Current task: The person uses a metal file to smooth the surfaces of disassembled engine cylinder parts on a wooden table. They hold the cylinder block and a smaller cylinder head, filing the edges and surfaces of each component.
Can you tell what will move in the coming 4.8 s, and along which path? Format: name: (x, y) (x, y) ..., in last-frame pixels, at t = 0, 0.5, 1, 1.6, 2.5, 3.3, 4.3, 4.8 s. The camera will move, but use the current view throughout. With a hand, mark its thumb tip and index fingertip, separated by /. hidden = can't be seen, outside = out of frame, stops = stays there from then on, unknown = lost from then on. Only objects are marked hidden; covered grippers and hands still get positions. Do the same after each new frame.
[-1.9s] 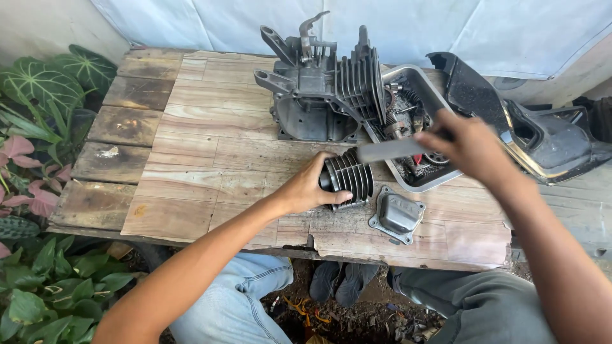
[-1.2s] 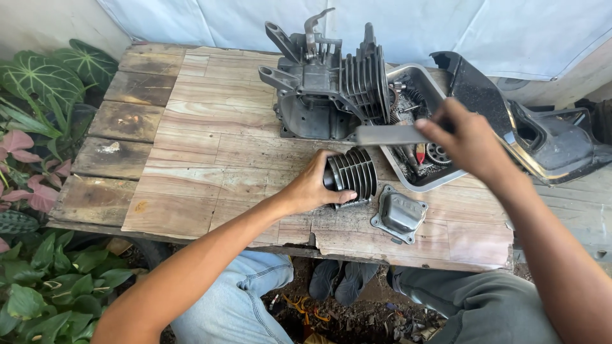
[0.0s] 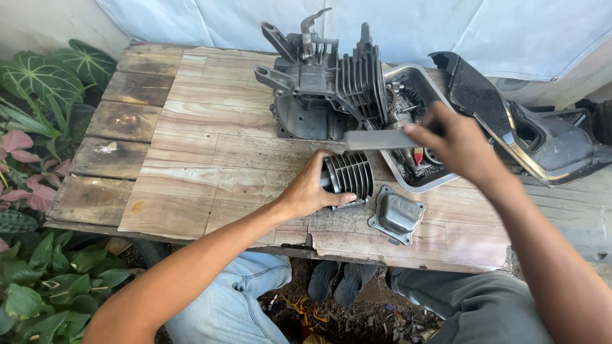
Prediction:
flat gray file-like wire brush: (404, 138) (412, 135) (418, 138) (435, 141) (382, 172) (439, 146) (398, 182) (391, 177)
right hand: (410, 128)/(424, 135) (411, 132)/(426, 127) (417, 134)/(435, 131) (444, 132)/(461, 135) (388, 167)/(404, 157) (440, 145)/(461, 132) (403, 176)/(414, 164) (397, 173)/(406, 160)

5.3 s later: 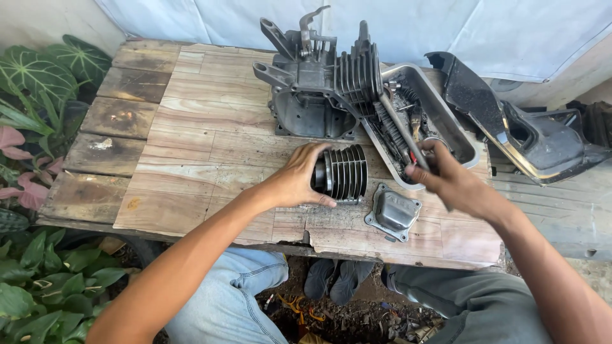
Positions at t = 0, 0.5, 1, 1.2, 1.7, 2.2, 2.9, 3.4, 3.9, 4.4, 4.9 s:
finned metal engine cylinder: (341, 174) (347, 174) (313, 174) (309, 175) (304, 171) (307, 169) stops
flat gray file-like wire brush: (413, 148) (376, 194) (356, 217) (327, 198) (320, 192) (331, 184) (336, 207) (325, 200) (344, 200) (358, 195) (344, 205)
left hand: (337, 210)/(327, 144) (348, 207)/(340, 144) (305, 206)/(316, 141) (300, 209)/(314, 144) (293, 206)/(304, 137) (295, 204)/(302, 137) (302, 201)/(303, 136) (302, 204)/(309, 136) (301, 200)/(308, 134) (302, 201)/(307, 135) (303, 197)/(302, 132)
right hand: (409, 173)/(415, 153) (376, 211)/(382, 183) (348, 242)/(363, 211) (322, 218)/(335, 190) (317, 217)/(325, 184) (324, 209)/(337, 176) (320, 232)/(344, 199) (314, 225)/(333, 191) (339, 218)/(353, 192) (356, 212)/(367, 189) (339, 219)/(351, 200)

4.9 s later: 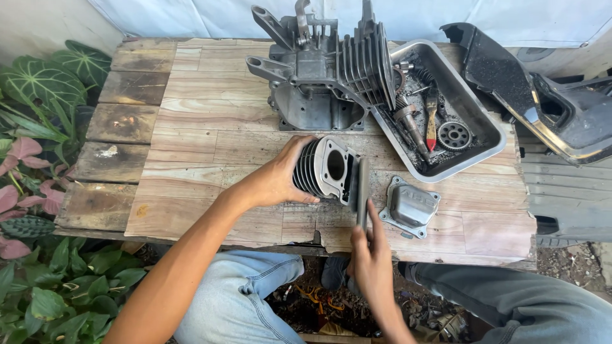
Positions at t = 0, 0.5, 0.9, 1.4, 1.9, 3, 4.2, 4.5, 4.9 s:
flat gray file-like wire brush: (362, 208) (362, 216) (373, 185) (346, 213) (354, 201) (342, 206) (391, 223) (393, 223) (380, 199)
left hand: (317, 205)/(312, 134) (316, 205)/(312, 135) (316, 205)/(309, 132) (316, 205)/(314, 136) (319, 202)/(310, 135) (323, 203)/(310, 134) (347, 200)/(328, 142) (319, 166)/(296, 130) (329, 171)/(307, 138)
right hand: (358, 225)/(369, 203) (353, 238)/(370, 205) (372, 204)/(381, 177) (337, 242)/(355, 207) (342, 224)/(367, 194) (326, 231)/(353, 200) (378, 245)/(408, 217) (382, 246)/(403, 215) (367, 224)/(391, 184)

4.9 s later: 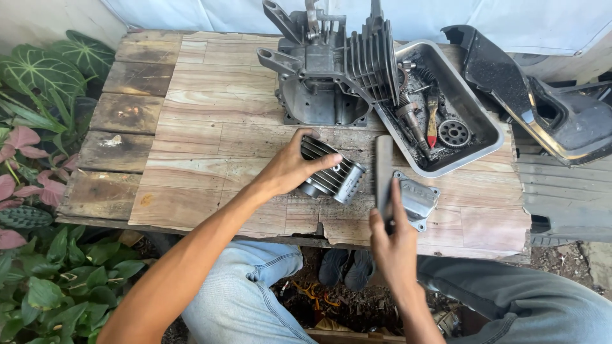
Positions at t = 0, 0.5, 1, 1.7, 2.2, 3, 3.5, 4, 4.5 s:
finned metal engine cylinder: (330, 170) (331, 170) (331, 170) (335, 171) (336, 172) (351, 176) (344, 168) (348, 165) (343, 163)
flat gray file-like wire brush: (383, 190) (375, 184) (372, 177) (364, 245) (378, 221) (394, 196) (366, 210) (366, 204) (380, 204)
left hand: (335, 160)/(312, 130) (345, 155)/(316, 143) (341, 158)/(307, 138) (334, 161)/(316, 142) (318, 145)/(332, 122) (329, 201)/(347, 129) (328, 194)/(337, 129) (327, 197)/(339, 127) (321, 189)/(333, 118)
right hand: (371, 214)/(394, 175) (363, 206)/(386, 173) (360, 200)/(385, 166) (358, 272)/(373, 232) (387, 241)/(388, 206) (379, 215)/(405, 185) (355, 225)/(376, 192) (360, 227)/(378, 191) (372, 224)/(391, 191)

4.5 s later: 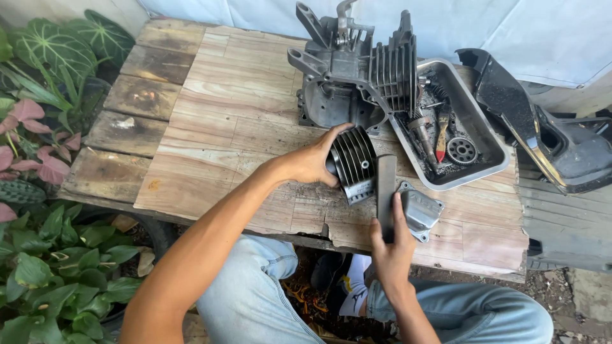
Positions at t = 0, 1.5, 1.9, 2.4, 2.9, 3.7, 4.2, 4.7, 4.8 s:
finned metal engine cylinder: (354, 163) (368, 163) (366, 165) (365, 166) (364, 164) (366, 164) (363, 165) (363, 166) (370, 163)
flat gray file-like wire brush: (385, 205) (404, 191) (397, 199) (381, 194) (384, 184) (399, 169) (392, 172) (393, 168) (364, 184)
left hand: (329, 186)/(348, 120) (365, 217)/(387, 137) (355, 197)/(385, 146) (365, 200)/(366, 130) (368, 198)/(353, 125) (373, 192)/(361, 129) (371, 191)/(378, 140) (372, 190)/(376, 141) (374, 190)/(381, 138)
right hand: (376, 224)/(398, 194) (390, 215)/(415, 186) (386, 224)/(408, 192) (377, 221)/(392, 185) (382, 208)/(389, 175) (385, 190)/(406, 157) (382, 195)/(401, 163) (381, 189)/(401, 157) (358, 208)/(370, 175)

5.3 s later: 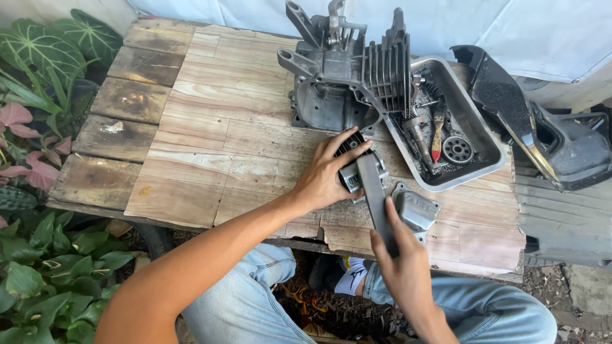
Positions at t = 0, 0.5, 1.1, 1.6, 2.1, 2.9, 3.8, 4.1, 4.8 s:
flat gray file-like wire brush: (377, 205) (375, 192) (375, 195) (370, 181) (375, 163) (379, 191) (382, 191) (387, 204) (381, 199)
left hand: (365, 195)/(370, 141) (366, 199)/(353, 128) (365, 198)/(351, 125) (366, 197)/(350, 129) (364, 193)/(352, 130) (369, 193)/(350, 127) (364, 195)/(358, 124) stops
right hand: (374, 235)/(392, 197) (373, 222)/(389, 185) (375, 226)/(390, 188) (370, 207)/(383, 173) (371, 186)/(380, 152) (377, 220)/(395, 183) (375, 213)/(397, 179) (380, 230)/(402, 194) (373, 224)/(396, 190)

